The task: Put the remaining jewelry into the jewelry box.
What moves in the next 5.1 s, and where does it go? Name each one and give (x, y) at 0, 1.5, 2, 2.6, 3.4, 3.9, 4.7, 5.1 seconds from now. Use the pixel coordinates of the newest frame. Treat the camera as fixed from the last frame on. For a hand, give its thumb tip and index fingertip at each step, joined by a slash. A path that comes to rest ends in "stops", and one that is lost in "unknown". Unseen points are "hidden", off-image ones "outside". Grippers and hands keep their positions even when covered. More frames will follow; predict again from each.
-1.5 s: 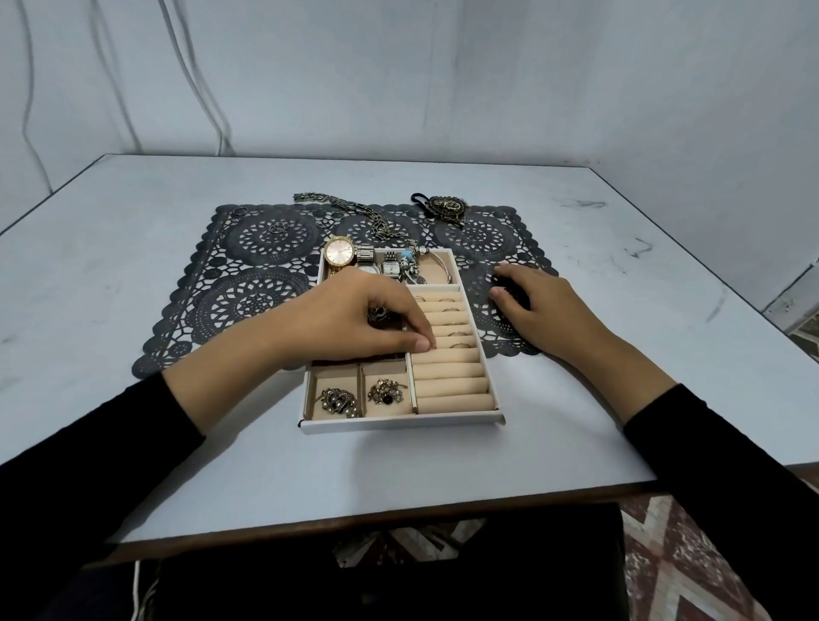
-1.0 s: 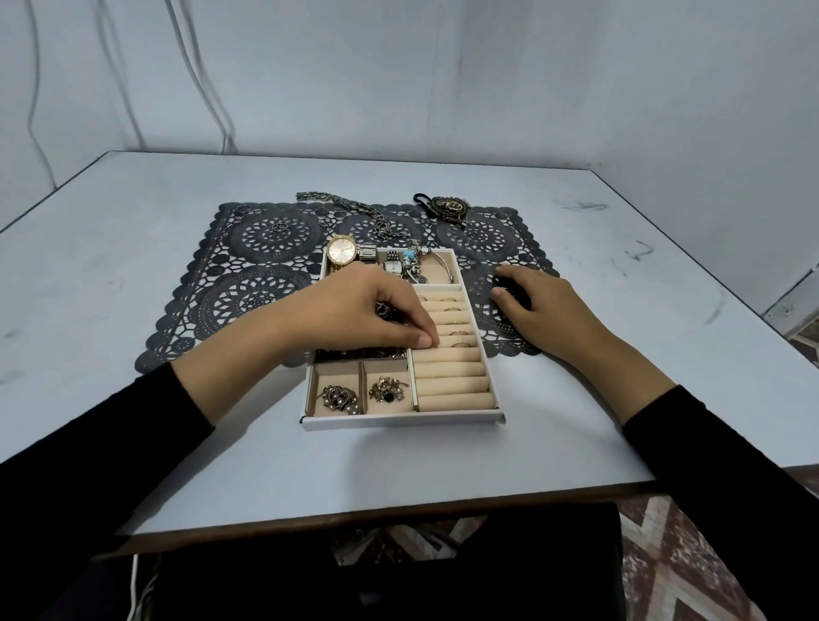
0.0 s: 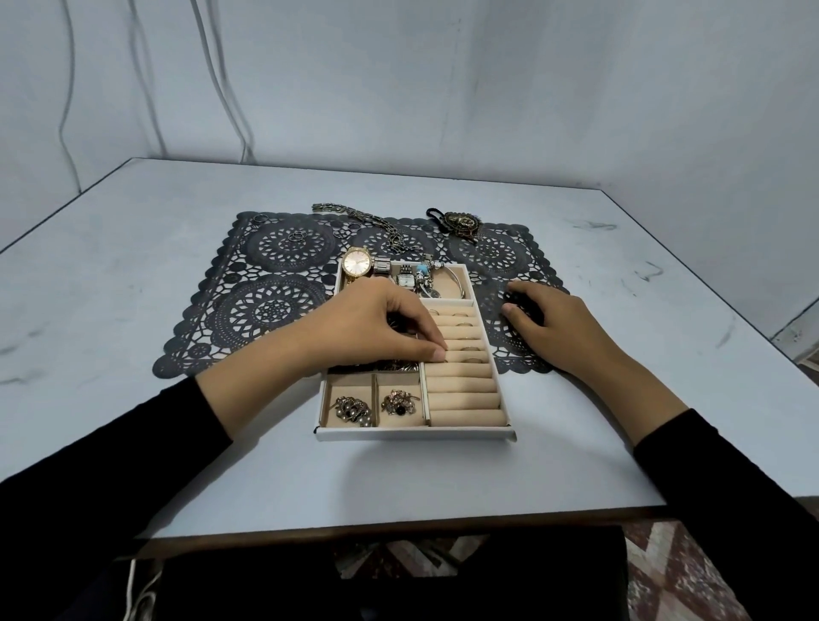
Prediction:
thin metal ring: hidden (354, 221) (358, 226) (367, 231) (368, 229) (399, 225) (464, 245) (473, 320)
thin metal ring: hidden (339, 224) (331, 226) (332, 223) (331, 222) (326, 213) (403, 244) (428, 290)
left hand: (447, 354)/(449, 343) (333, 226)/(340, 221) (330, 226)/(331, 222) (330, 228)/(336, 218) (326, 222)/(334, 217) (324, 215)/(323, 209) (397, 248)/(398, 238) (421, 294)/(424, 279)
right hand: (506, 305)/(507, 284) (357, 225)/(350, 218) (358, 229)/(353, 225) (368, 232)/(367, 231) (371, 232)/(373, 226) (405, 227)/(411, 222) (474, 252)/(473, 237) (491, 323)/(488, 310)

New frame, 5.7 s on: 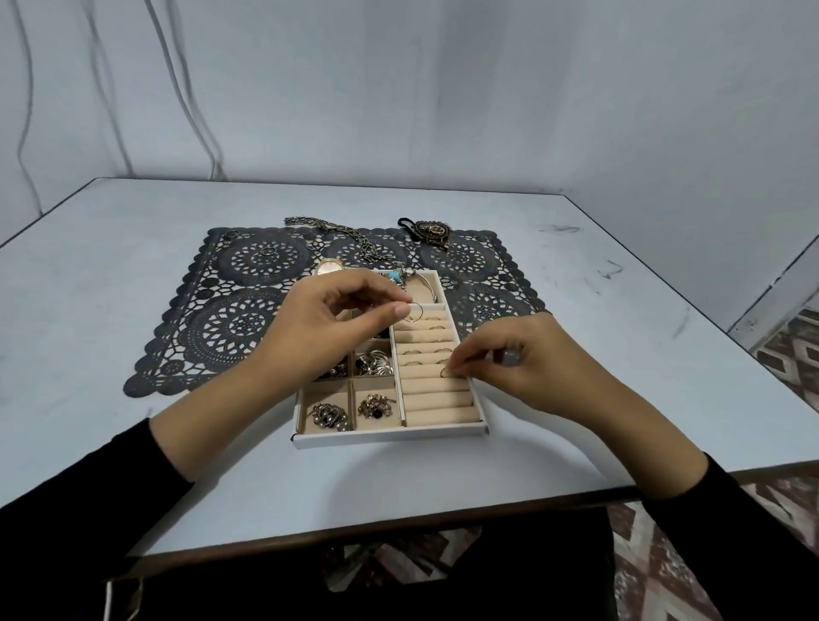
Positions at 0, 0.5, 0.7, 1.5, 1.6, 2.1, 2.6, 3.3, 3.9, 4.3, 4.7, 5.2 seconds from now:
thin metal ring: (413, 311) (411, 311) (411, 311) (412, 319) (415, 326) (421, 359) (421, 372) stops
left hand: (404, 308)/(407, 298) (402, 309)/(406, 297) (401, 311)/(404, 297) (405, 318)/(407, 306) (407, 325)/(411, 313) (419, 356)/(421, 345) (422, 367)/(425, 357) (425, 366)/(427, 360) (420, 370)/(430, 366) (419, 346)/(422, 340) (294, 266)/(300, 249) (290, 259)/(284, 233)
right hand: (458, 370)/(450, 366) (457, 366)/(444, 367) (454, 371)/(443, 371) (463, 304)/(453, 298) (475, 293)/(468, 286) (474, 312)/(474, 287) (476, 312)/(474, 293) (475, 312)/(474, 294) (475, 313)/(474, 296) (480, 299)/(478, 283) (461, 273)/(465, 252) (394, 233)/(391, 219)

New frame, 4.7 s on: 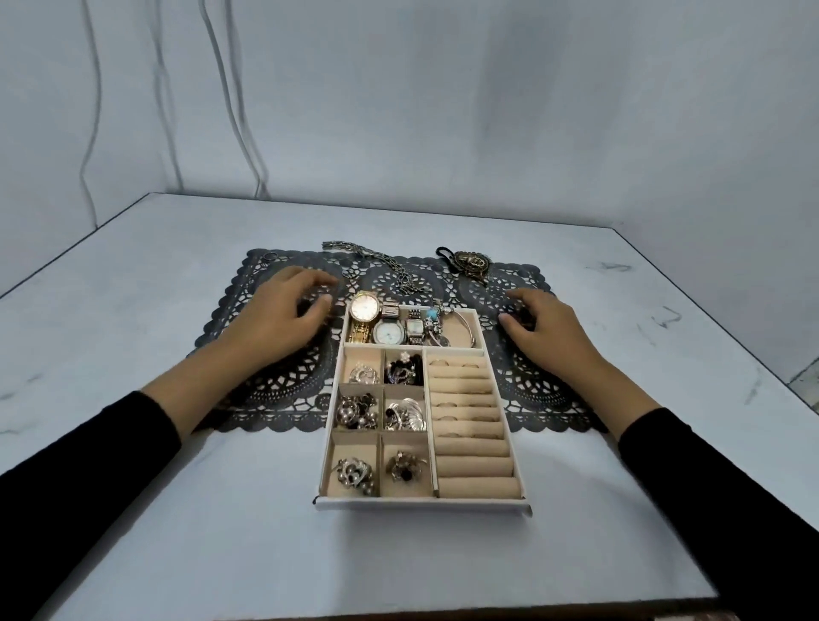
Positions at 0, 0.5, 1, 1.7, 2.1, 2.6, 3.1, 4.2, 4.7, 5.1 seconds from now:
thin metal ring: hidden hidden hidden (353, 272) (364, 270) (392, 254) (439, 267) (498, 451) (491, 460) (493, 459)
thin metal ring: hidden hidden hidden (337, 272) (337, 270) (343, 259) (385, 274) (452, 356) stops
left hand: (329, 298)/(337, 280) (325, 288)/(321, 259) (331, 271)/(347, 252) (332, 266)/(336, 260) (334, 267)/(335, 259) (338, 256)/(338, 249) (381, 273)/(380, 266) (454, 359)/(454, 343) (453, 361)/(449, 347) (451, 361)/(448, 347)
right hand: (502, 314)/(507, 291) (433, 266)/(431, 251) (367, 267)/(358, 253) (355, 275)/(351, 271) (365, 276)/(366, 267) (398, 257)/(398, 251) (451, 279)/(448, 266) (508, 447)/(499, 437) (501, 453)/(487, 450) (502, 453)/(488, 451)

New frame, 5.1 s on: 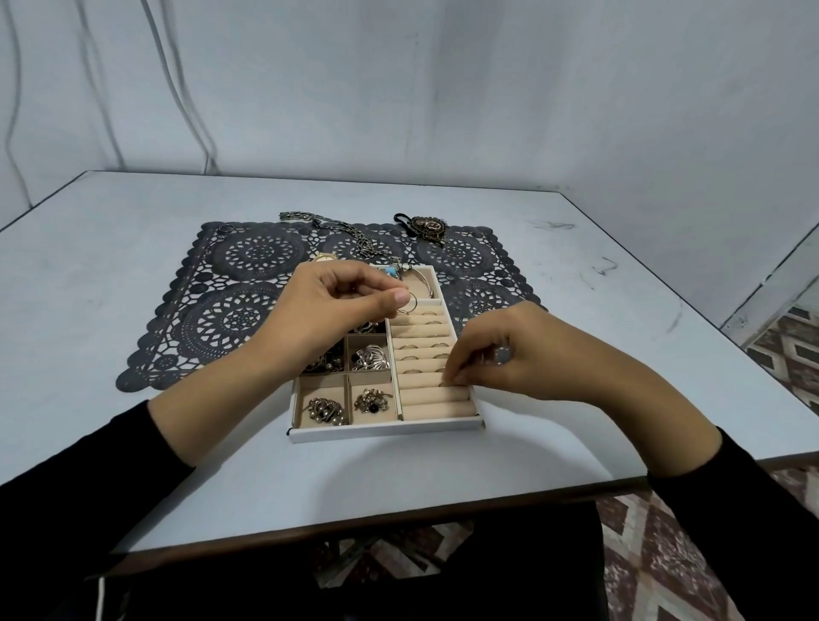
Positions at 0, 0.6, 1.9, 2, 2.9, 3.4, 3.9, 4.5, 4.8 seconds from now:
thin metal ring: (407, 302) (405, 303) (423, 375) (422, 382) stops
left hand: (406, 298)/(403, 288) (404, 299)/(402, 289) (432, 368)/(431, 360) (429, 376)/(429, 368) (421, 382)/(433, 375) (423, 383)/(434, 374) (333, 253)/(343, 244) (314, 252)/(308, 224) (343, 244)/(347, 216)
right hand: (457, 378)/(445, 377) (457, 377)/(445, 377) (483, 303)/(481, 287) (483, 302)/(481, 285) (483, 302)/(482, 285) (484, 302)/(482, 285) (481, 287)/(482, 268) (435, 245)/(437, 225) (425, 234)/(420, 231)

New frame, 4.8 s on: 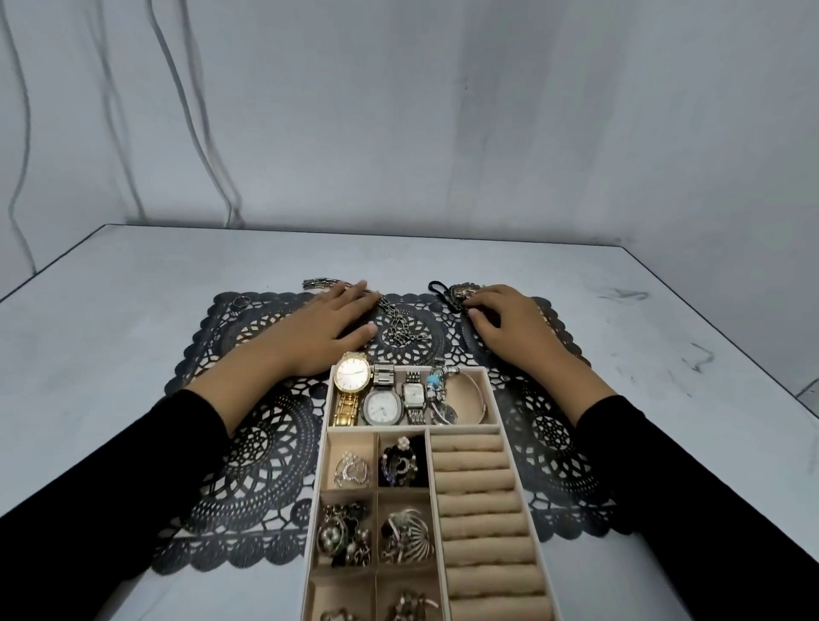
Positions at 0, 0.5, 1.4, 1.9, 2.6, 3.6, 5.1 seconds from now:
black cord bracelet: (440, 292) (440, 292) (429, 304) (427, 303) (424, 295) (409, 301) (415, 300)
brown beaded charm bracelet: (466, 293) (466, 293) (457, 308) (460, 305) (471, 281) (445, 309) (459, 305)
left hand: (373, 326)/(379, 288) (427, 308)/(436, 287) (414, 311)/(418, 305) (408, 300)/(411, 299) (410, 269)/(413, 266) (396, 280)/(403, 279) (399, 276)/(400, 276)
right hand: (471, 312)/(464, 305) (477, 291)/(462, 287) (473, 298)/(461, 296) (478, 290)/(469, 288) (483, 259)/(478, 248) (419, 316)/(421, 312) (473, 299)/(470, 294)

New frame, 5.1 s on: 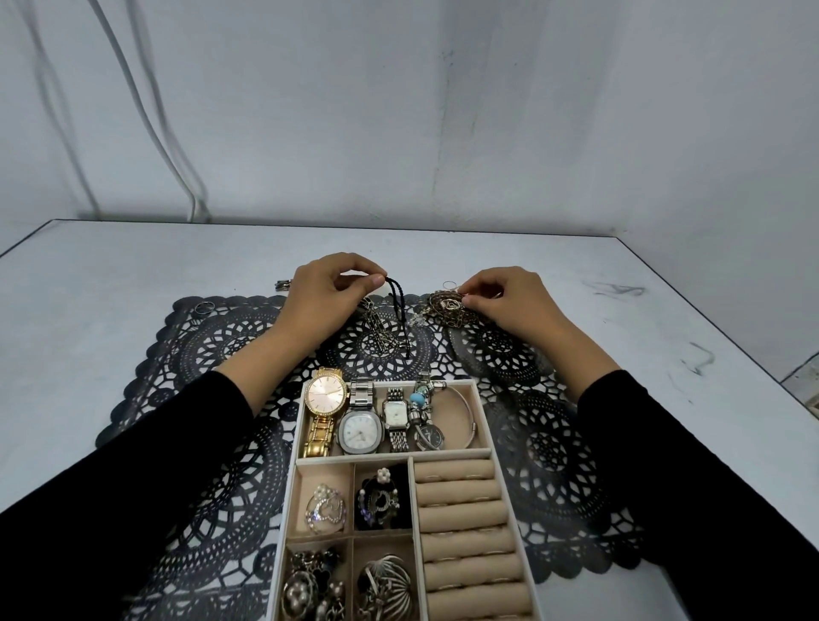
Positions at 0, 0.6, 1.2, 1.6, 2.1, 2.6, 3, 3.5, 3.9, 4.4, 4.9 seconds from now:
black cord bracelet: (398, 302) (398, 301) (393, 293) (379, 287) (368, 301) (367, 312) (368, 315) (368, 315) (373, 319) (371, 319) (354, 309)
brown beaded charm bracelet: (447, 305) (447, 305) (451, 288) (453, 270) (451, 290) (450, 316) (442, 322) (459, 319) (452, 319) (452, 316) (453, 300)
left hand: (380, 276)/(381, 276) (377, 273)/(380, 273) (371, 266)/(373, 267) (356, 258)/(357, 256) (342, 271)/(343, 269) (339, 283)/(341, 280) (343, 287)/(345, 282) (343, 287)/(345, 283) (347, 291)/(349, 285) (347, 290)/(350, 286) (329, 277)/(329, 274)
right hand: (461, 299)/(457, 294) (460, 293)/(455, 293) (462, 269)/(456, 263) (467, 247)/(461, 236) (465, 271)/(460, 258) (469, 313)/(461, 306) (452, 332)/(445, 331) (469, 290)/(464, 294) (467, 312)/(461, 301) (471, 301)/(459, 296) (462, 276)/(456, 268)

